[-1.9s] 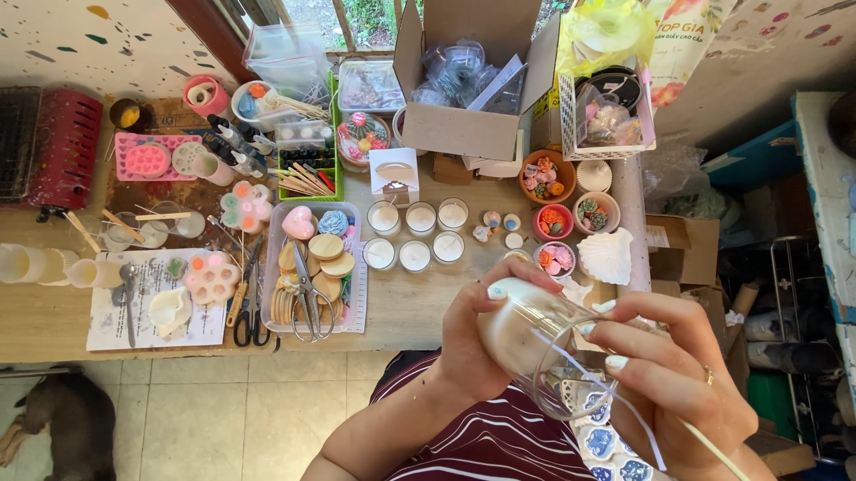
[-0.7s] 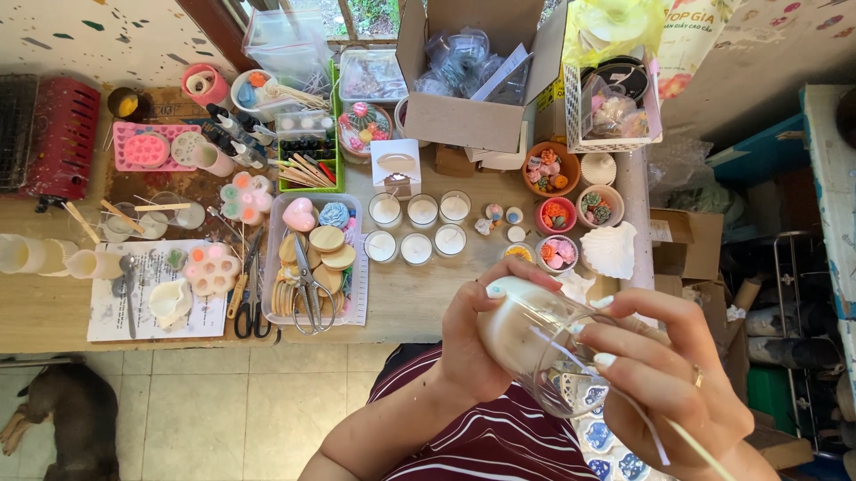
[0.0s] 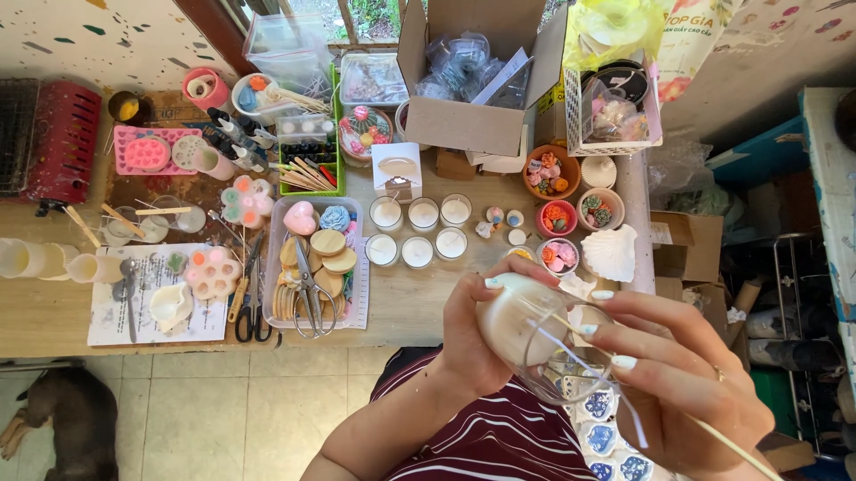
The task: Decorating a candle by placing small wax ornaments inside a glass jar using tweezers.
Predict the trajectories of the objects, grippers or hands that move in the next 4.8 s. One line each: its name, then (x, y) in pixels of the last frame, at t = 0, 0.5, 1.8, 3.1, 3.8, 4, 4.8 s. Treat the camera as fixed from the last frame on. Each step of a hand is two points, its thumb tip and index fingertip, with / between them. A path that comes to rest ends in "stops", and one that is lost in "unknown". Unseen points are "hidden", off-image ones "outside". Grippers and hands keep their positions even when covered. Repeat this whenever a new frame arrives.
glass jar candle with white wax and wick: (546, 339) (430, 286) (44, 388) outside outside outside (355, 252)
left hand: (490, 284)/(541, 277) (391, 257)/(448, 250) (52, 407)/(75, 378) outside outside outside (328, 276)/(350, 241)
right hand: (596, 356)/(637, 348) (571, 266)/(569, 261) (49, 436)/(25, 371) outside outside outside (564, 323)/(564, 324)

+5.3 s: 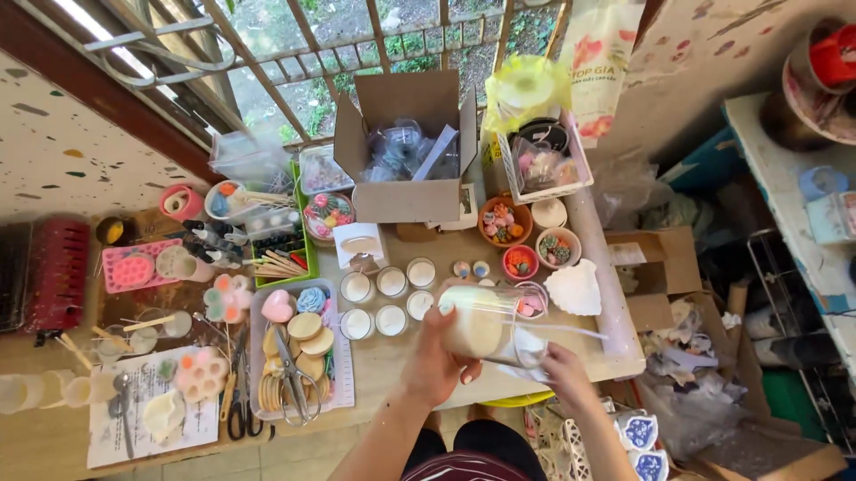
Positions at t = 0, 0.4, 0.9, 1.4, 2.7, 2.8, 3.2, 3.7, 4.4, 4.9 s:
glass jar candle with white wax and wick: (490, 327) (522, 337) (549, 358) (567, 365) (545, 390) (538, 386) (540, 377) (545, 391) (550, 410) (566, 445)
white paper tissue: (526, 358) (557, 312) (579, 341) (591, 358) (611, 385) (609, 393) (662, 381) (651, 381) (585, 404) (602, 415)
left hand: (447, 308)/(472, 293) (483, 289)/(507, 313) (539, 330)/(524, 321) (549, 343)/(553, 348) (521, 352)/(532, 332) (522, 348)/(528, 351) (508, 342)/(528, 332) (514, 362)/(539, 347) (541, 387)/(544, 372) outside/(569, 403)
right hand: (539, 360)/(536, 347) (616, 368)/(579, 342) (577, 354)/(567, 326) (597, 360)/(601, 341) (626, 393)/(629, 369) (630, 392)/(636, 370) (686, 370)/(674, 353) (648, 363)/(636, 353) (600, 406)/(601, 380) (582, 416)/(579, 402)

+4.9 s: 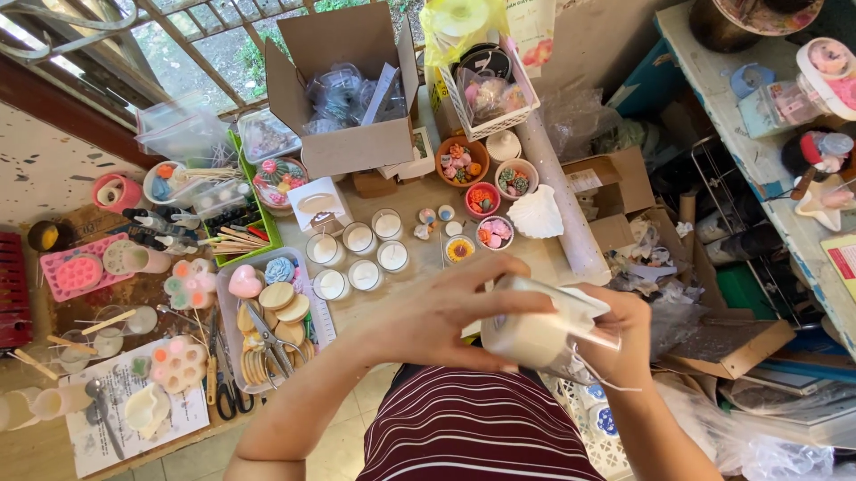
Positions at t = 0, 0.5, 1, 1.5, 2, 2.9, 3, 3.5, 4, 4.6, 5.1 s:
glass jar candle with white wax and wick: (542, 329) (543, 310) (529, 296) (540, 271) (623, 294) (554, 253) (544, 251) (566, 226) (585, 225) (615, 183) (515, 152)
white paper tissue: (575, 306) (579, 293) (563, 295) (573, 272) (611, 227) (567, 216) (553, 231) (531, 248) (506, 267) (500, 265) (497, 264)
left hand: (511, 379)/(539, 290) (522, 351)/(530, 266) (526, 316)/(502, 246) (520, 267)/(503, 219) (611, 344)/(667, 243) (541, 268)/(531, 182) (552, 257)/(521, 194) (583, 264)/(565, 119) (576, 252)/(660, 139) (623, 216)/(649, 15) (521, 117)/(495, 21)
right hand: (559, 316)/(555, 305) (562, 301)/(559, 277) (564, 294)/(563, 275) (559, 271)/(576, 253) (571, 235)/(602, 219) (572, 256)/(574, 225) (571, 254)/(575, 224) (565, 229)/(572, 210) (555, 211)/(556, 168) (580, 205)/(588, 190) (516, 237)/(502, 222)

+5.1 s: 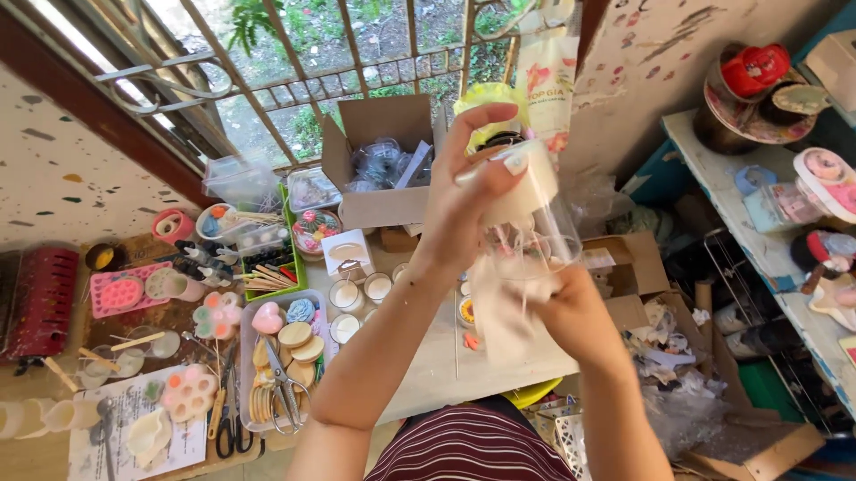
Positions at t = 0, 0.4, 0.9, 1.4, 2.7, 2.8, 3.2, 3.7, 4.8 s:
glass jar candle with white wax and wick: (522, 211) (509, 227) (387, 314) (407, 336) (426, 336) (436, 337) (467, 332) (478, 319) (489, 319)
white paper tissue: (503, 314) (599, 269) (522, 327) stops
orange wax cactus ornament: (471, 342) (471, 342) (471, 342) (448, 323) (460, 272) (432, 285) (351, 256) (358, 243) (379, 239)
left hand: (527, 183)/(513, 113) (469, 180)/(519, 162) (364, 296)/(402, 296) (369, 310)/(412, 305) (376, 315)/(446, 325) (384, 309)/(451, 318) (419, 313)/(476, 313) (429, 303)/(485, 303) (439, 300)/(497, 301)
right hand: (522, 291)/(511, 276) (609, 266)/(616, 251) (537, 354)/(540, 353) (470, 344)/(477, 332) (560, 323)/(556, 305) (549, 322)/(543, 290) (476, 311)/(468, 292) (484, 297)/(471, 277) (507, 286)/(500, 274)

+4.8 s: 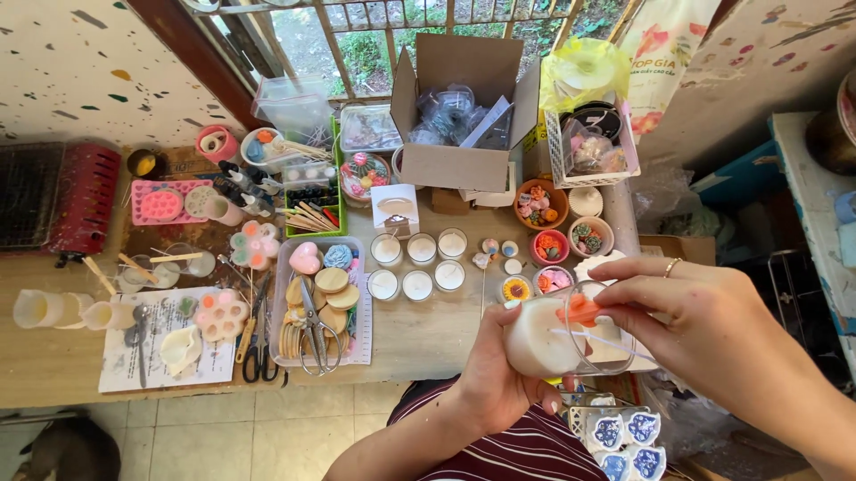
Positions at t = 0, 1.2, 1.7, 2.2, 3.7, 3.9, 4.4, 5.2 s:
glass jar candle with white wax and wick: (566, 334) (570, 308) (573, 320) (504, 297) (529, 232) (532, 233) (530, 248) (524, 256)
orange wax cactus ornament: (578, 311) (697, 310) (724, 339) (611, 304) (666, 175) (680, 178) (652, 195) (628, 207)
left hand: (512, 300)/(578, 315) (511, 295)/(567, 298) (515, 302)/(573, 308) (467, 287)/(526, 282) (495, 243)/(531, 216) (497, 244)/(544, 220) (479, 253)/(520, 228) (469, 257)/(527, 244)
right hand: (610, 313)/(605, 297) (609, 279)/(598, 263) (608, 293)/(597, 279) (686, 211)/(695, 205) (564, 311)/(611, 260) (557, 314)/(572, 277) (572, 297)/(577, 285) (558, 271)/(565, 253)

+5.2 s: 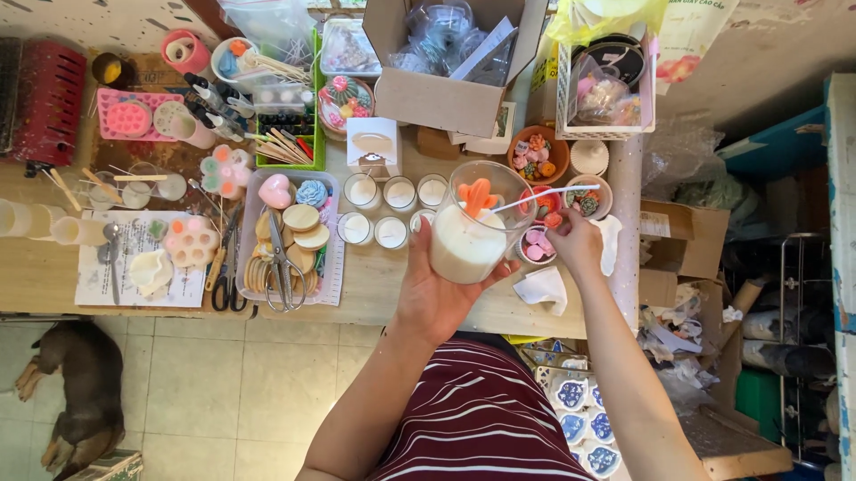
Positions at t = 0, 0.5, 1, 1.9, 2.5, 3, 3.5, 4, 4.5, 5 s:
glass jar candle with white wax and wick: (477, 223) (461, 224) (458, 232) (523, 259) (539, 283) (484, 240) (448, 255) (451, 243) (447, 247) (456, 244)
orange wax cactus ornament: (476, 198) (462, 199) (458, 206) (528, 231) (511, 220) (499, 213) (457, 232) (460, 221) (457, 225) (467, 222)
pink wax flower ornament: hidden hidden (541, 245) (563, 256) (506, 280) (463, 232) (431, 252) (432, 240) (429, 246) (440, 242)
small round orange wax flower: (554, 220) (518, 277) (509, 274) stops
small pink wax ornament: hidden hidden hidden hidden hidden hidden hidden hidden (543, 242) (545, 284)
left hand: (411, 220)/(485, 210) (402, 220)/(470, 216) (398, 226)/(467, 218) (450, 230)/(523, 219) (489, 242)/(555, 262) (436, 216)/(513, 233) (395, 236)/(473, 236) (399, 229)/(473, 229) (400, 232)/(473, 237) (406, 229)/(486, 235)
right hand: (543, 236)/(555, 217) (511, 284)/(521, 270) (533, 245)/(554, 236) (578, 267)/(581, 217) (531, 296)/(512, 261) (704, 243)/(701, 225) (517, 249)/(537, 257) (516, 290)/(531, 278) (539, 251)/(554, 244) (538, 285)/(556, 279)

